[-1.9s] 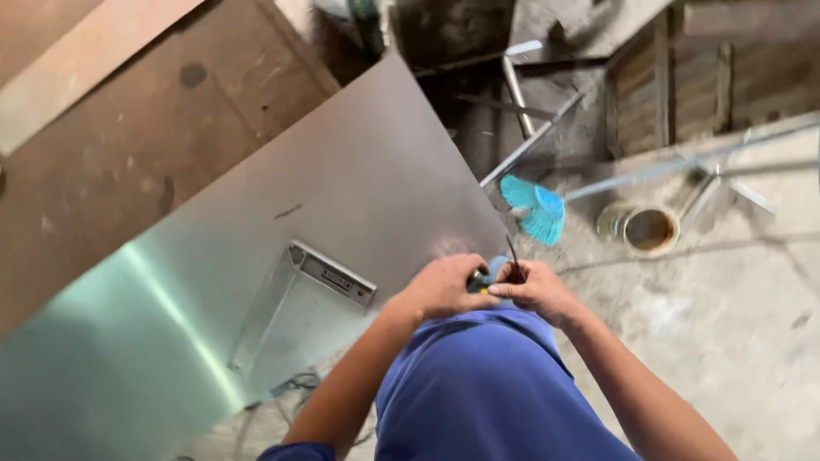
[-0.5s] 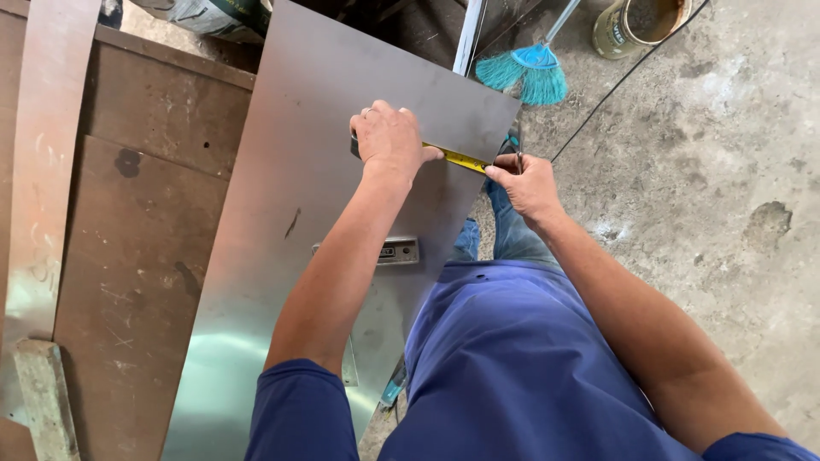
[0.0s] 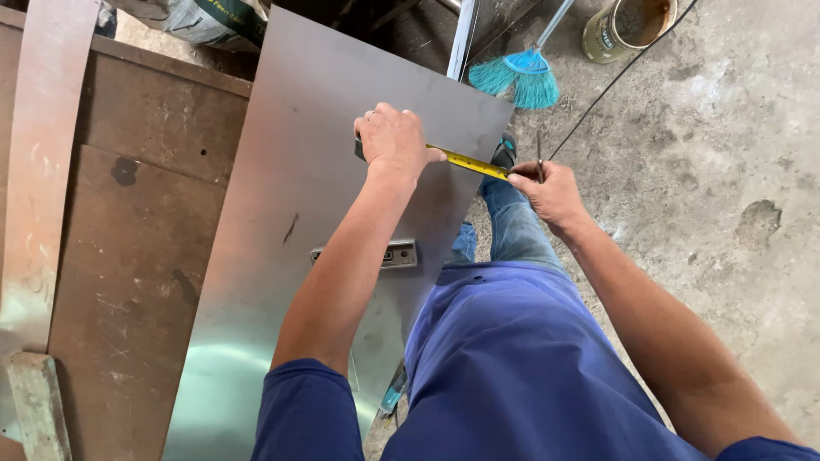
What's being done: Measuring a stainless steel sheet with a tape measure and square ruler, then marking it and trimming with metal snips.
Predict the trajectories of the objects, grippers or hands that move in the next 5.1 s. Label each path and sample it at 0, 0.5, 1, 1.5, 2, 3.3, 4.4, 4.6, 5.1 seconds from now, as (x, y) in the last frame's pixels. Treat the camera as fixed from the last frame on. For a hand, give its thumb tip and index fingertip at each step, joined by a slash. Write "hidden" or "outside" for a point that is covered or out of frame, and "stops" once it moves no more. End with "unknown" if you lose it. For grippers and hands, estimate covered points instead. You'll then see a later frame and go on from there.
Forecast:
thin dark metal scriber: (539, 161) (547, 164) (510, 161) (516, 166) (504, 166) hidden hidden hidden (485, 186)
left hand: (443, 160)/(398, 132) (445, 161)/(399, 131) (445, 161)/(402, 131) (448, 161)/(407, 131) (449, 161)/(411, 131) (448, 161)/(413, 129) (443, 154)/(414, 128) (434, 145)/(415, 127) (447, 161)/(414, 128)
right hand: (512, 180)/(512, 173) (522, 184)/(523, 176) (501, 179)/(504, 172) (511, 183)/(514, 177) (500, 181)/(493, 167) (502, 193)/(497, 161) (485, 199)/(481, 173) stops

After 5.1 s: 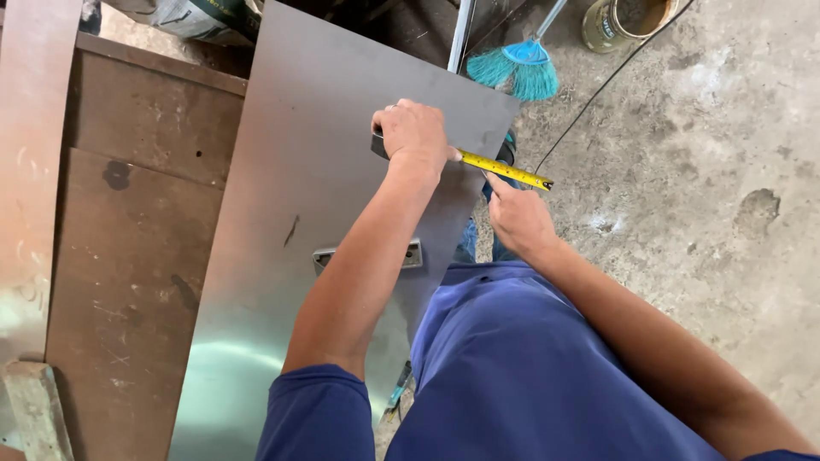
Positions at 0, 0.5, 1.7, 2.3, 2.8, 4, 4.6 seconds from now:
black tape measure with yellow blade: (395, 146) (396, 147) (395, 144) (397, 145) (399, 147) (377, 138) (376, 136)
thin dark metal scriber: (491, 183) (490, 181) (522, 187) (501, 146) (499, 147) (498, 146) (503, 134)
left hand: (452, 158)/(417, 124) (454, 158)/(418, 123) (455, 160)/(417, 123) (455, 157)/(419, 123) (456, 161)/(420, 124) (435, 153)/(398, 118) (433, 154)/(398, 119)
right hand: (491, 197)/(485, 173) (490, 194)/(486, 175) (508, 193)/(517, 188) (496, 170)/(502, 158) (493, 170)/(501, 159) (492, 169)/(500, 156) (498, 153)/(500, 144)

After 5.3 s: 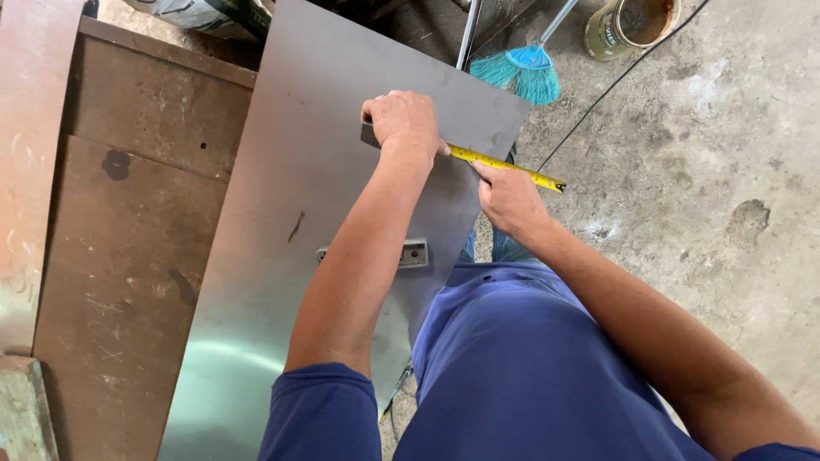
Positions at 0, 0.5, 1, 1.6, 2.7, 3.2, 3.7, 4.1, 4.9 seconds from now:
black tape measure with yellow blade: (386, 136) (386, 135) (386, 135) (385, 135) (385, 139) (345, 120) (328, 117) (327, 120) (323, 123)
thin dark metal scriber: (479, 173) (478, 172) (477, 173) (475, 175) (514, 133) (579, 167) (568, 171) (513, 144) (508, 149)
left hand: (442, 155)/(409, 117) (443, 156)/(408, 117) (441, 152)/(410, 115) (442, 153)/(410, 117) (443, 152)/(416, 121) (405, 135)/(371, 106) (394, 131)/(349, 106) (396, 134)/(349, 106) (397, 138)/(343, 108)
right hand: (483, 180)/(473, 166) (481, 179)/(470, 164) (477, 196)/(471, 171) (479, 186)/(471, 167) (502, 150)/(514, 141) (564, 183)/(571, 175) (556, 187)/(563, 180) (499, 161)/(508, 155) (492, 167)/(511, 166)

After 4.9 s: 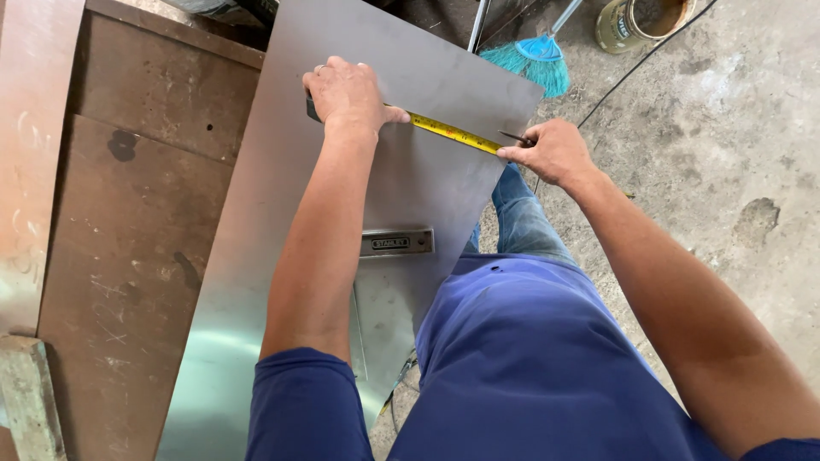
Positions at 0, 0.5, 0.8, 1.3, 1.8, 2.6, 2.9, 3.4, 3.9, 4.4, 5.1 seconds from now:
black tape measure with yellow blade: (332, 108) (331, 106) (331, 106) (331, 107) (331, 105) (330, 107) (331, 107) (331, 107) (330, 107) (329, 109) (248, 67)
thin dark metal scriber: (519, 138) (519, 139) (519, 140) (528, 126) (540, 123) (521, 137) (519, 134) (539, 118) (516, 129) (508, 137) (518, 136)
left hand: (406, 124)/(353, 93) (404, 123)/(351, 93) (405, 124)/(352, 94) (404, 125)/(351, 92) (404, 125)/(351, 93) (406, 126)/(354, 92) (406, 126)/(354, 92) (406, 126)/(354, 93) (406, 125)/(354, 91) (404, 125)/(353, 93) (323, 84)/(267, 53)
right hand: (502, 157)/(521, 156) (499, 158)/(521, 158) (499, 158)/(520, 158) (503, 141)/(535, 155) (536, 141)/(540, 146) (505, 158)/(518, 153) (498, 153)/(519, 154) (515, 135)/(536, 146) (487, 154)/(513, 140) (487, 154)/(504, 139) (493, 154)/(509, 146)

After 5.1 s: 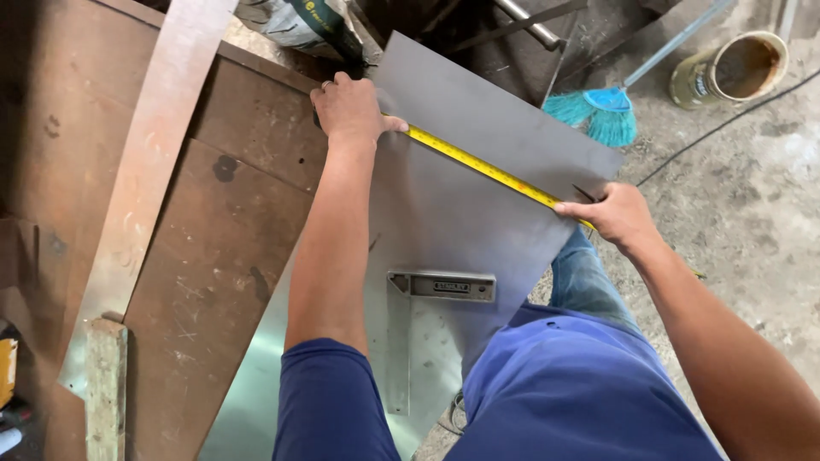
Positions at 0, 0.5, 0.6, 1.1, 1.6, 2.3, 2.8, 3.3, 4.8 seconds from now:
black tape measure with yellow blade: (343, 113) (307, 100) (302, 99) (297, 94) (298, 91) (300, 89) (299, 89) (301, 89) (307, 88)
thin dark metal scriber: (588, 196) (590, 197) (589, 195) (591, 195) (590, 194) (591, 195) (592, 195) (593, 195) (378, 116)
left hand: (406, 131)/(360, 100) (368, 114)/(329, 85) (363, 112)/(327, 84) (353, 104)/(324, 79) (357, 105)/(324, 77) stops
right hand: (561, 212)/(577, 204) (562, 212)/(582, 215) (562, 211)/(581, 214) (562, 210)/(578, 211) (561, 210)/(579, 213) (563, 210)/(581, 212) (563, 211)/(579, 210) (565, 212)/(583, 214) (379, 122)/(375, 113)

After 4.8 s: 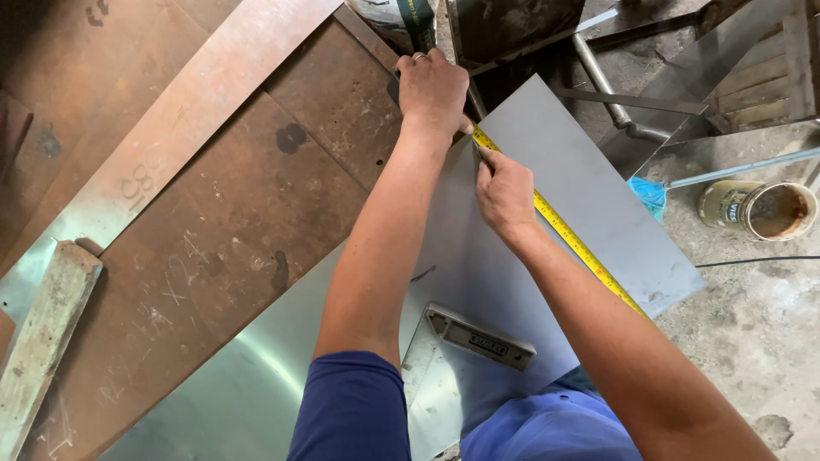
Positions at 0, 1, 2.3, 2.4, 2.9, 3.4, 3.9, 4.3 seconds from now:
black tape measure with yellow blade: (416, 93) (414, 94) (413, 93) (413, 92) (418, 131) (377, 370) (405, 418) (339, 401)
thin dark metal scriber: (483, 154) (483, 156) (487, 159) (485, 157) (489, 296) (685, 284) (484, 319) (499, 303)
left hand: (463, 132)/(444, 86) (463, 132)/(446, 88) (464, 133)/(443, 89) (465, 132)/(443, 90) (459, 148)/(443, 108) (399, 372)/(400, 359) (441, 397)/(410, 349) (351, 371)/(312, 373)
right hand: (483, 160)/(480, 148) (483, 158)/(480, 149) (484, 159)/(483, 154) (483, 159)/(483, 156) (481, 310)/(470, 274) (700, 277)/(668, 271) (472, 377)/(480, 325) (497, 357)/(512, 321)

